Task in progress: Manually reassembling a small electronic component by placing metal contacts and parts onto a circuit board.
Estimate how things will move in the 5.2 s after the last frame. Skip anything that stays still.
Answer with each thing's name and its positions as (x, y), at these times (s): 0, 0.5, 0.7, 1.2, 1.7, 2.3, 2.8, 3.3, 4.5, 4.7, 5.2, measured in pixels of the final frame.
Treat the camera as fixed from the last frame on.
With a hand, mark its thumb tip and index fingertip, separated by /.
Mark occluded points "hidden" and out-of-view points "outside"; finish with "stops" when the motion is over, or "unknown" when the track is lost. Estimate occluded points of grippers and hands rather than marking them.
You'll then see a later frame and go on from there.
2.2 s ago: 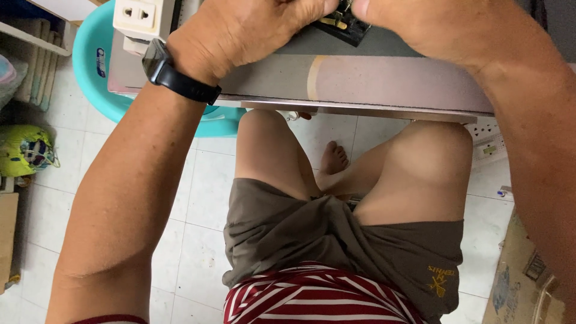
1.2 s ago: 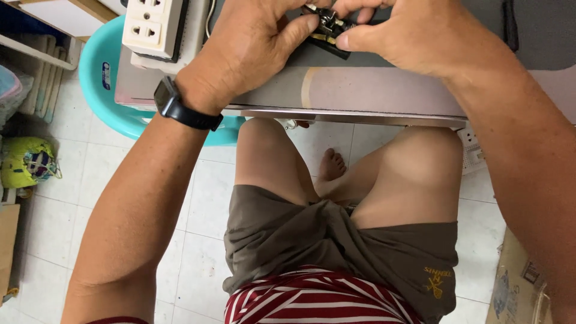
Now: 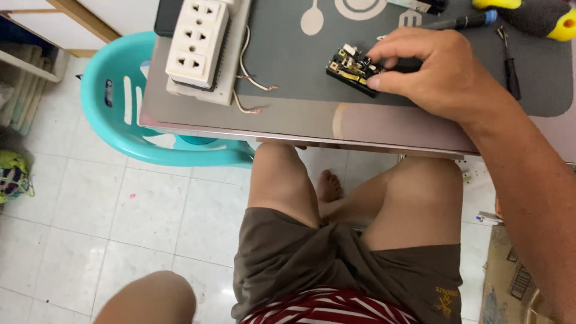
black switch mechanism with brass contacts: (355, 70) (347, 71) (345, 71) (348, 72) (355, 70) (350, 78) (351, 86) (354, 88) (351, 84) (354, 86) (355, 79)
tiny metal wire spring: hidden hidden hidden hidden hidden hidden hidden hidden (362, 82) (364, 84) (378, 70)
right hand: (372, 80)/(370, 60) (365, 83)/(362, 60) (364, 83)/(360, 61) (366, 83)/(359, 64) (365, 93)/(361, 64) (366, 86)/(364, 64) (365, 71)/(364, 75) (365, 81)/(369, 89) (372, 75)/(378, 93) (374, 77)/(375, 95) (389, 74)/(390, 86)

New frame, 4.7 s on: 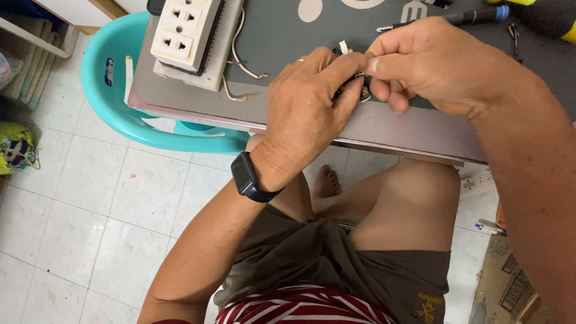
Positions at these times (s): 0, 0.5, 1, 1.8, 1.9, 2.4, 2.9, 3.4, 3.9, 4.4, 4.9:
black switch mechanism with brass contacts: (351, 76) (352, 68) (343, 73) (343, 73) (342, 72) (347, 62) (344, 64) (341, 63) (331, 66) (343, 44) (354, 40)
tiny metal wire spring: (360, 74) (374, 59) (359, 124) (311, 72) (311, 63) (330, 79) (324, 66) (319, 57) hidden hidden hidden
left hand: (355, 75)/(362, 65) (353, 83)/(363, 72) (362, 142)/(355, 128) (308, 79)/(308, 95) (308, 70)/(312, 81) (324, 83)/(325, 96) (322, 71)/(328, 85) (316, 62)/(319, 77) (290, 54)/(302, 65) (316, 60)/(323, 66) (326, 42)/(335, 49)
right hand: (370, 67)/(370, 86) (387, 64)/(386, 77) (369, 130)/(360, 136) (368, 79)/(359, 58) (358, 80)/(352, 59) (354, 77)/(354, 79) (355, 69)/(352, 70) (341, 76)/(347, 71) (326, 89)/(335, 60) (356, 59)/(358, 28) (364, 59)/(357, 33)

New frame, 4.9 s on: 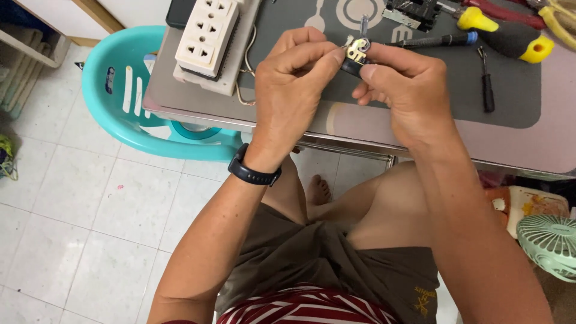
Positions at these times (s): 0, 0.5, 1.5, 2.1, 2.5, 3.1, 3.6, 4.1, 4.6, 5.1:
black switch mechanism with brass contacts: (356, 56) (361, 56) (366, 54) (365, 58) (366, 57) (360, 69) (360, 71) (361, 73) (360, 69) (363, 68)
left hand: (337, 55)/(344, 61) (346, 56)/(353, 64) (360, 57)/(368, 64) (357, 54)/(363, 58) (358, 55)/(365, 57) (351, 66)/(359, 68) (352, 68)/(359, 72) (352, 71)/(358, 78) (347, 66)/(356, 70) (352, 64)/(361, 64)
right hand: (364, 72)/(358, 51) (364, 73)/(369, 38) (365, 72)/(371, 47) (363, 75)/(375, 35) (365, 75)/(375, 39) (373, 67)/(370, 52) (373, 68)/(366, 58) (369, 69)/(377, 87) (354, 96)/(355, 57) (362, 88)/(358, 59)

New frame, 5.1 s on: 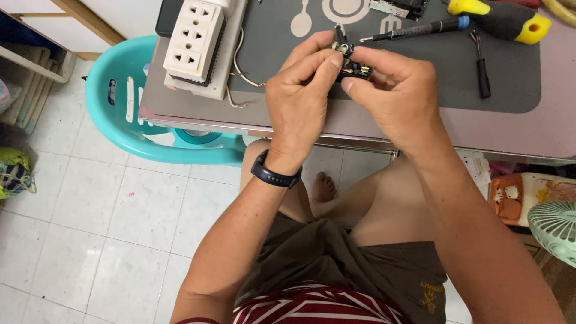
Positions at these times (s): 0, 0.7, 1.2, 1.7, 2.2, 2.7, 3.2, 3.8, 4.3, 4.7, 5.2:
black switch mechanism with brass contacts: (349, 62) (356, 65) (350, 59) (351, 62) (350, 63) (351, 65) (349, 62) (346, 66) (344, 67) (336, 73) (328, 85)
left hand: (335, 59)/(345, 58) (340, 58)/(347, 55) (325, 58)/(330, 51) (335, 63)/(342, 58) (334, 65)/(346, 62) (337, 64)/(348, 64) (333, 65)/(344, 65) (329, 65)/(339, 69) (327, 71)/(338, 73) (320, 75)/(326, 91) (321, 90)/(324, 103)
right hand: (349, 83)/(343, 54) (355, 80)/(348, 58) (353, 79)/(353, 49) (350, 83)/(351, 49) (350, 84)/(349, 54) (350, 83)/(348, 53) (349, 85)/(351, 52) (348, 87)/(349, 57) (345, 90)/(345, 56) (341, 91)/(340, 64) (344, 73)/(349, 84)

